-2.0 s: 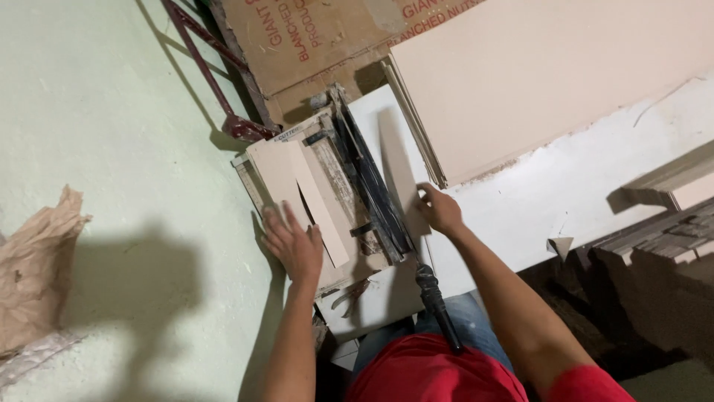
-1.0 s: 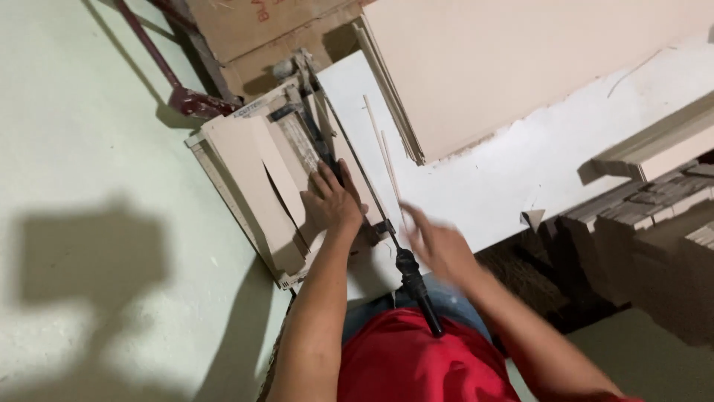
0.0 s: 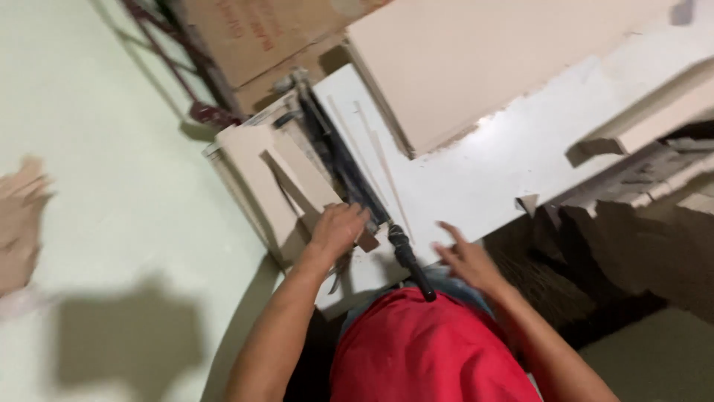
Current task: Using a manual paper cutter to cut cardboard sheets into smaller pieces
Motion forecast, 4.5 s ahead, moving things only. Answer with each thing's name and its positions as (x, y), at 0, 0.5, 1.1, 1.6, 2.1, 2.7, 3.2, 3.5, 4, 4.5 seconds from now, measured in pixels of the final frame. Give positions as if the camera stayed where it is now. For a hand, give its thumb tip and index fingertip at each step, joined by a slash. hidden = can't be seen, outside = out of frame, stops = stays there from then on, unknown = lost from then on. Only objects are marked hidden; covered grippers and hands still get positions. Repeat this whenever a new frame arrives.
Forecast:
large beige cardboard sheet: (502, 47) (502, 47) (502, 47) (553, 17) (558, 4) outside (548, 89) (538, 98) (529, 102) (506, 94)
beige cardboard strip: (299, 192) (266, 183) (262, 181) (262, 194) stops
left hand: (361, 225)/(357, 222) (305, 210)/(267, 196) (318, 177)/(278, 154) (434, 142)/(402, 132) (431, 132)/(405, 137) (423, 137)/(418, 129) (340, 262)/(335, 253) (345, 268)/(342, 261) (322, 236)/(311, 227) (289, 214)/(252, 208)
right hand: (434, 248)/(437, 226) (495, 285)/(504, 281) (503, 263)/(504, 255) (499, 105)/(504, 110) (500, 97)/(500, 105) (529, 32)/(526, 56) (492, 175)/(496, 180) (481, 186)/(491, 193) (474, 196)/(482, 203) (441, 189)/(452, 194)

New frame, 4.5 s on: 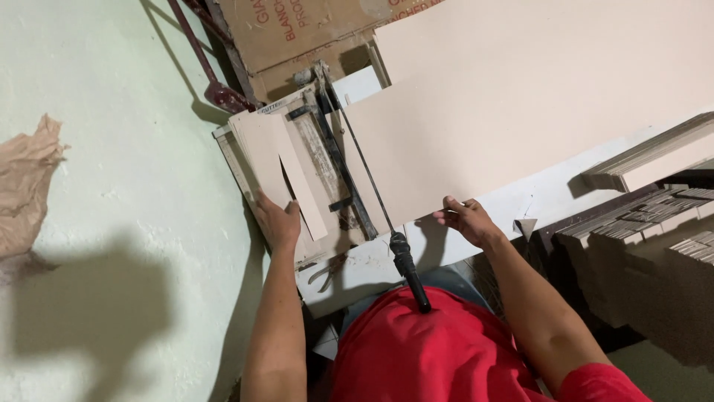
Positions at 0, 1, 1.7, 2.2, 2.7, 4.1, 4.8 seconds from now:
large beige cardboard sheet: (524, 112) (519, 97) (534, 94) (534, 94) (534, 94) (515, 104) (499, 91)
beige cardboard strip: (266, 179) (265, 179) (265, 181) (268, 180) (267, 175) (265, 161) (265, 161)
left hand: (293, 202)/(257, 192) (296, 211)/(258, 197) (304, 217)/(262, 203) (296, 223)/(259, 203) (281, 191)/(254, 189) (361, 191)/(345, 157) (365, 196)/(342, 154)
right hand: (448, 197)/(457, 204) (439, 181)/(443, 191) (444, 194)/(447, 193) (452, 237)/(456, 232) (445, 229)/(450, 224) (451, 180)/(453, 178) (383, 255)/(404, 246)

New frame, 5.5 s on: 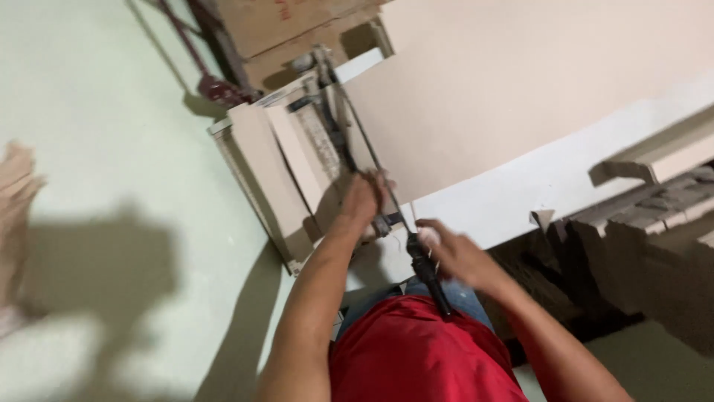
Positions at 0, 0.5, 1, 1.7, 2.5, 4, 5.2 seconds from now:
paper cutter blade arm with black handle: (416, 246) (403, 254) (403, 254) (403, 254) (403, 242) (402, 250) (400, 239)
beige cardboard strip: (359, 156) (295, 169) (256, 173) (253, 170) (253, 170) hidden hidden
beige cardboard strip: hidden hidden hidden hidden (353, 156) (262, 172) (259, 173)
left hand: (360, 173)/(369, 164) (341, 227)/(345, 228) (297, 207)/(271, 182) (354, 190)/(331, 150) (368, 201)/(347, 154) (288, 195)/(241, 174) (369, 204)/(349, 158)
right hand: (418, 234)/(414, 219) (387, 215)/(384, 199) (464, 167)/(478, 173) (439, 188)/(437, 194) (406, 264)/(405, 230) (438, 194)/(438, 198) (409, 262)/(405, 228)

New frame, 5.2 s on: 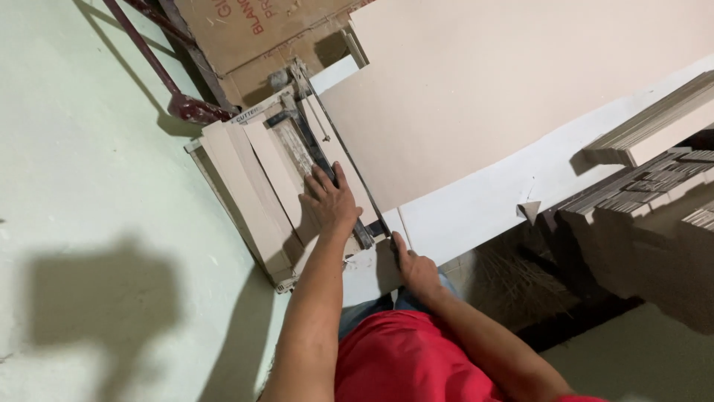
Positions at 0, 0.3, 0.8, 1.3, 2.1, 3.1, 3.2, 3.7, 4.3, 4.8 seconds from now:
paper cutter blade arm with black handle: (394, 243) (396, 257) (397, 257) (397, 257) (394, 251) (396, 257) stops
large beige cardboard sheet: (502, 84) (502, 84) (517, 84) (501, 86) (503, 78) (509, 78) (515, 80) (500, 85) (497, 85) (490, 81)
beige cardboard strip: (338, 160) (339, 166) (249, 187) (243, 186) (239, 186) hidden hidden hidden hidden hidden
left hand: (359, 212)/(335, 167) (360, 208)/(362, 200) (296, 233)/(286, 220) (282, 208)/(241, 181) (361, 212)/(334, 166) (309, 242)/(309, 241) (297, 239)/(291, 220) (263, 207)/(247, 199) (301, 195)/(270, 182) (366, 219)/(335, 171)
right hand: (403, 266)/(397, 232) (403, 266)/(404, 232) (445, 178)/(448, 188) (421, 195)/(421, 200) (399, 276)/(395, 239) (455, 168)/(459, 176) (459, 177)/(463, 182) (432, 188)/(436, 193) (428, 184)/(430, 191) (387, 244)/(397, 225)

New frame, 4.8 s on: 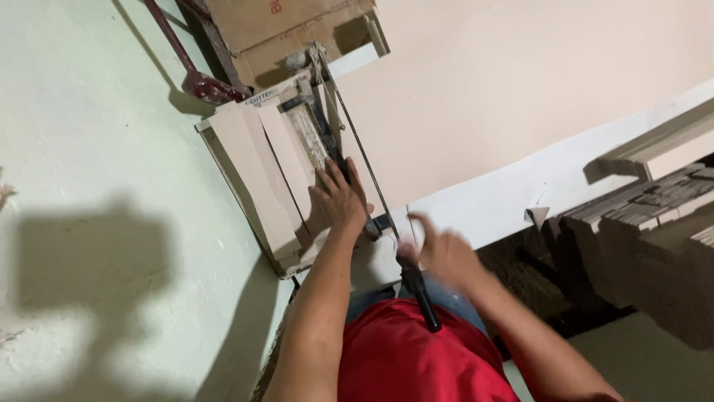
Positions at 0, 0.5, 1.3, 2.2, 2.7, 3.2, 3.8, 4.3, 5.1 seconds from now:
paper cutter blade arm with black handle: (406, 259) (403, 248) (403, 249) (404, 252) (398, 240) (404, 249) (405, 253) (405, 253) (405, 244)
large beige cardboard sheet: (513, 84) (527, 88) (534, 98) (512, 91) (521, 96) (521, 96) (523, 104) (498, 100) (502, 99)
beige cardboard strip: hidden (349, 153) (250, 170) (253, 172) hidden hidden hidden hidden hidden
beige cardboard strip: hidden hidden hidden hidden (349, 157) (344, 153) (259, 175) (248, 172) hidden
left hand: (373, 214)/(345, 163) (372, 209)/(351, 167) (308, 211)/(270, 197) (369, 208)/(345, 159) (367, 206)/(345, 159) (376, 204)/(375, 204) (297, 207)/(252, 178) (371, 202)/(345, 155) (369, 206)/(349, 159)
right hand: (396, 242)/(406, 223) (402, 272)/(407, 232) (463, 193)/(466, 199) (396, 270)/(403, 228) (406, 259)/(402, 230) (415, 248)/(414, 224) (465, 192)/(469, 200) (439, 189)/(438, 192) (406, 269)/(409, 232)

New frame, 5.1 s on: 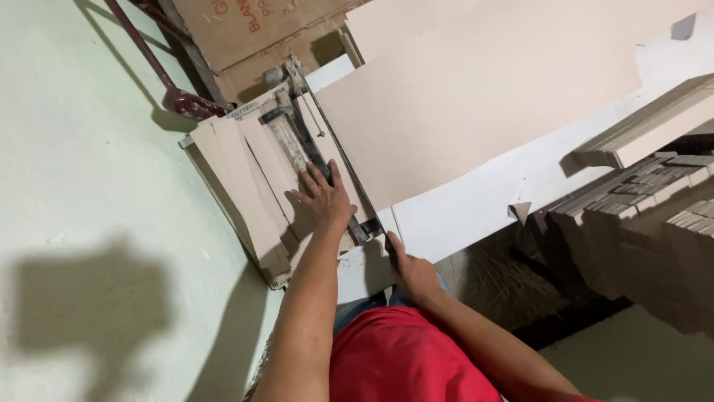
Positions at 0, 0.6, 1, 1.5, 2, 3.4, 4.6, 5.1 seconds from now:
large beige cardboard sheet: (474, 98) (478, 97) (479, 113) (464, 104) (460, 100) (446, 115) (452, 103) (454, 103)
beige cardboard strip: (332, 156) (316, 176) (238, 188) (239, 182) hidden hidden hidden hidden
left hand: (354, 210)/(332, 164) (339, 235)/(337, 235) (293, 230)/(289, 235) (350, 203)/(326, 158) (352, 206)/(324, 169) (268, 206)/(226, 181) (351, 203)/(326, 161) (361, 207)/(360, 189)
right hand: (394, 269)/(394, 232) (438, 171)/(452, 180) (438, 195)/(439, 199) (424, 186)/(420, 191) (385, 285)/(390, 237) (420, 192)/(419, 197) (394, 274)/(392, 236) (381, 277)/(394, 231)

